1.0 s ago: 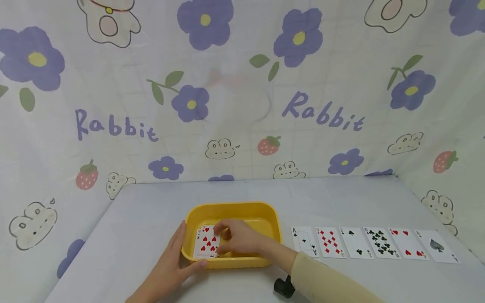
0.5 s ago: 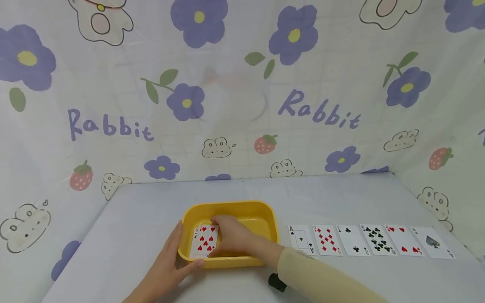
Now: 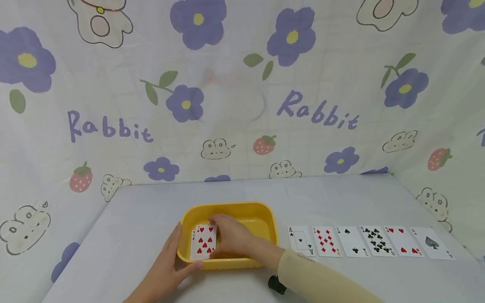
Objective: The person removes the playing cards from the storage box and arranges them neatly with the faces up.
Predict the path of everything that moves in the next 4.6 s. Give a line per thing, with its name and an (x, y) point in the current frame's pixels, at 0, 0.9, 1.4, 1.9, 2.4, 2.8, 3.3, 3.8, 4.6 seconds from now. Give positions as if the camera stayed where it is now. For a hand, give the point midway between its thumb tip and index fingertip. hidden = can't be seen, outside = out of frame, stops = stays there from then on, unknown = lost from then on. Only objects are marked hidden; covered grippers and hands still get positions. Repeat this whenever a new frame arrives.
seven of hearts playing card: (205, 242) (208, 246) (214, 241) (209, 246) (209, 245) (208, 243) (208, 244) (210, 242) (278, 243)
right hand: (215, 230) (214, 232) (214, 230) (214, 232) (213, 233) (213, 232) (213, 233) (215, 231) (277, 233)

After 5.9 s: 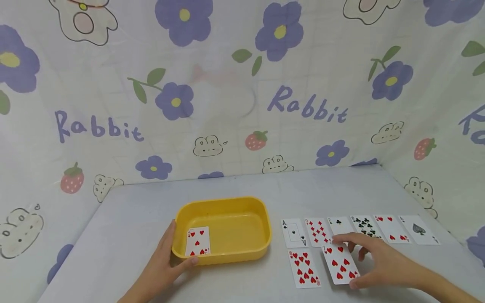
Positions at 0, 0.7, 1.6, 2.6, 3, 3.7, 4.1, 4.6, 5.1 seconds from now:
seven of hearts playing card: (340, 263) (334, 265) (325, 258) stops
right hand: (335, 250) (329, 253) (327, 250) (268, 222) (235, 221) (216, 226) (215, 228) (214, 229) (214, 233)

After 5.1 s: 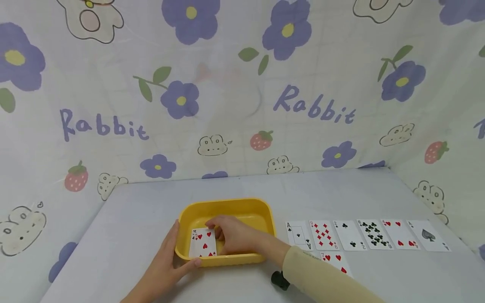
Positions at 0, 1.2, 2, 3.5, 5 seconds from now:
five of hearts playing card: (205, 244) (201, 239) (224, 221) (360, 266) (366, 274)
right hand: (217, 233) (211, 227) (230, 215) (354, 251) (340, 239)

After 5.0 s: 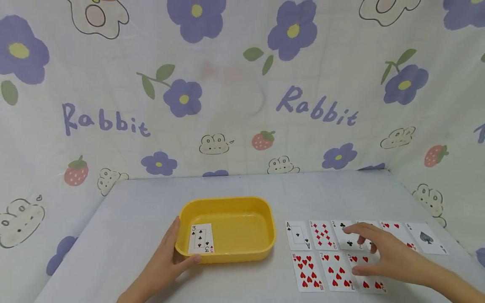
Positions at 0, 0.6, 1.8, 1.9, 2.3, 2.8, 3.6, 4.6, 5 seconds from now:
three of spades playing card: (201, 238) (201, 238) (201, 238) (201, 238) (200, 239) (200, 239) (199, 239) (199, 238) (209, 226)
right hand: (339, 240) (285, 226) (210, 228) (209, 230) (209, 229) (209, 227) (208, 229) (206, 229) (216, 219)

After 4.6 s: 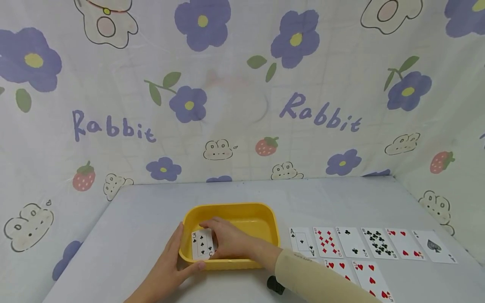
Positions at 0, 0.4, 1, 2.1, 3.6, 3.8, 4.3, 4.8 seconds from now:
three of spades playing card: (202, 243) (213, 231) (292, 238) (393, 251) (406, 276) stops
right hand: (210, 234) (220, 224) (291, 229) (385, 242) (389, 252) (380, 244) (340, 232) (276, 236)

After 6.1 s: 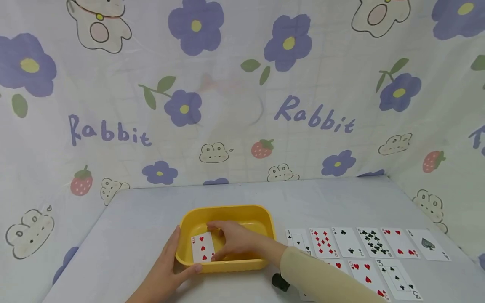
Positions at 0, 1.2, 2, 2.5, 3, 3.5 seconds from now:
three of hearts playing card: (202, 248) (200, 251) (201, 251) (203, 249) (223, 230) hidden
right hand: (215, 234) (213, 238) (214, 238) (213, 238) (231, 224) unknown

